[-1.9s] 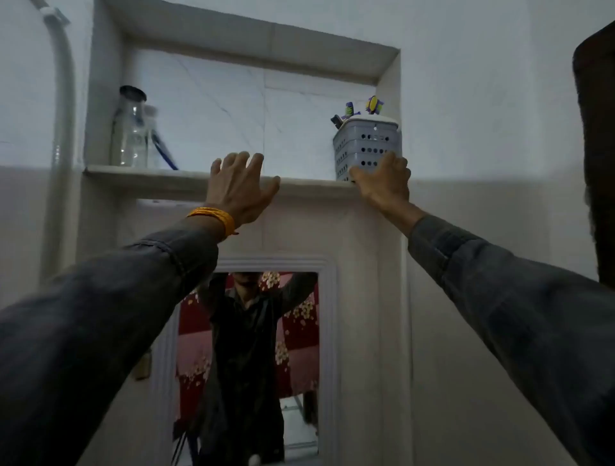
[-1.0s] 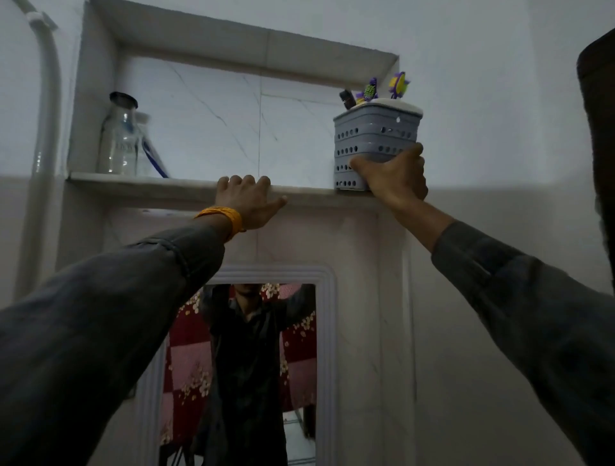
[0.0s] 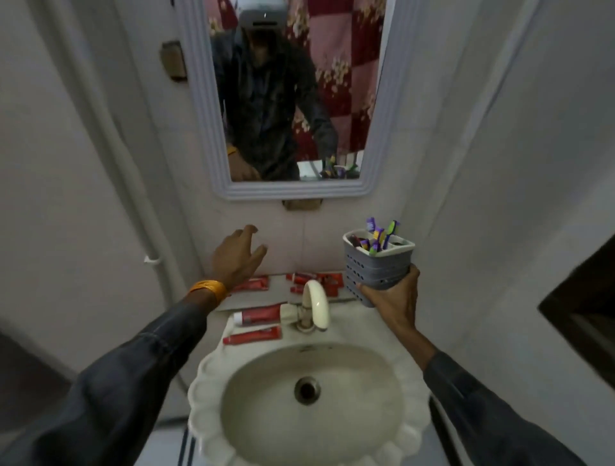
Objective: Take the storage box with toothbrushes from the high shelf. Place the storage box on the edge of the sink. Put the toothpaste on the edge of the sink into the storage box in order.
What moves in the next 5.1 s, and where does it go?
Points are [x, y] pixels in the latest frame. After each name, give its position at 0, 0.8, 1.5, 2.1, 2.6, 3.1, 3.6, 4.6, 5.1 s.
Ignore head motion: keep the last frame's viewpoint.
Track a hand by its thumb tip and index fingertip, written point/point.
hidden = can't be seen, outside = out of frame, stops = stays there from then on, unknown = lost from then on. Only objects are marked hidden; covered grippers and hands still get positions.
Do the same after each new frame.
grey perforated toothbrush box: [377, 266] [365, 307] stops
red toothpaste tube with white cap: [259, 315] [261, 313] [282, 252] [371, 272] stops
slim red toothpaste tube: [253, 335] [253, 335] [253, 335] hidden hidden hidden [266, 336] [365, 262] [368, 269]
left hand: [266, 245]/[254, 231] [276, 310]/[275, 302] [276, 242]/[276, 242] [363, 262]/[367, 263] [359, 264]/[363, 267] [354, 270]/[355, 259] [266, 345]/[263, 331] [365, 265]/[362, 260] [367, 267]/[365, 261]
right hand: [354, 286]/[398, 265] [342, 335]/[378, 308] [340, 332]/[377, 306] [340, 330]/[375, 305] [342, 332]/[376, 306] [344, 333]/[373, 304] [342, 333]/[378, 308] [342, 334]/[373, 306] [341, 333]/[373, 306]

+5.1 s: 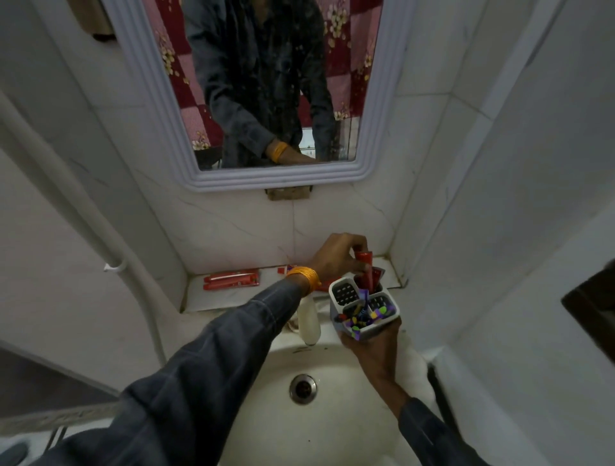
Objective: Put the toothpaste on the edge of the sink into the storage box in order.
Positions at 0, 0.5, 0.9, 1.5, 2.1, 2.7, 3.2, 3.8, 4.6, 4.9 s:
large red printed toothpaste tube: [289, 270] [289, 270] [319, 262] [308, 258] [341, 261] [344, 290] stops
small red toothpaste tube: [307, 276] [307, 276] [307, 276] [307, 276] [307, 276] [307, 276] [298, 274] [284, 242] hidden hidden
left hand: [365, 266]/[362, 259] [310, 260]/[313, 256] [314, 284]/[312, 281] [297, 278]/[294, 264] [343, 265]/[337, 260] [281, 271]/[281, 273] [299, 284]/[294, 278] [310, 262]/[304, 256] [265, 271]/[265, 270] [230, 286]/[235, 279]

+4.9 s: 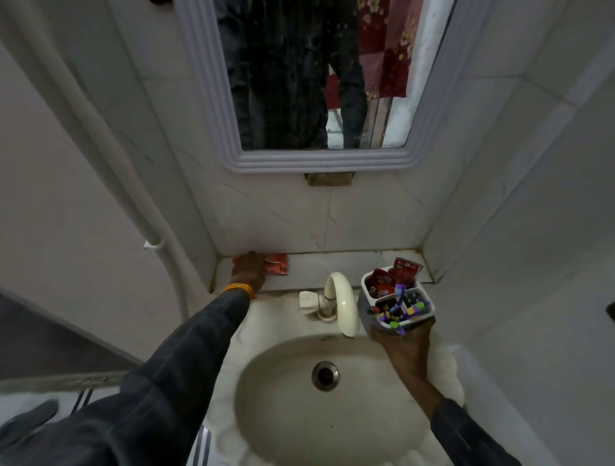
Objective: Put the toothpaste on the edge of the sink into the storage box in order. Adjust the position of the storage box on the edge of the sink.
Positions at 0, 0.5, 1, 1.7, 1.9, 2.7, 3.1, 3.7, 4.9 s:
grey perforated toothbrush box: [396, 302] [395, 302] [395, 306] [395, 300] [396, 301] [396, 303] [396, 306] [396, 300] [415, 250]
thin red toothpaste tube: [268, 269] [308, 249] [433, 276] hidden hidden hidden hidden hidden hidden
thin red toothpaste tube: [269, 258] [269, 258] [269, 258] [267, 258] [269, 265] [424, 262] [432, 291] hidden hidden
left hand: [261, 271]/[265, 263] [313, 253]/[307, 244] [427, 281]/[421, 267] [262, 263]/[262, 248] [262, 268]/[262, 261] [419, 270]/[413, 259] [417, 279]/[416, 277] [371, 252]/[364, 245] [357, 229]/[345, 207]
right hand: [363, 330]/[407, 304] [364, 327]/[408, 303] [365, 322]/[407, 300] [366, 330]/[401, 295] [366, 330]/[403, 301] [363, 320]/[406, 299] [364, 318]/[406, 299] [363, 320]/[408, 300] [386, 275]/[443, 261]

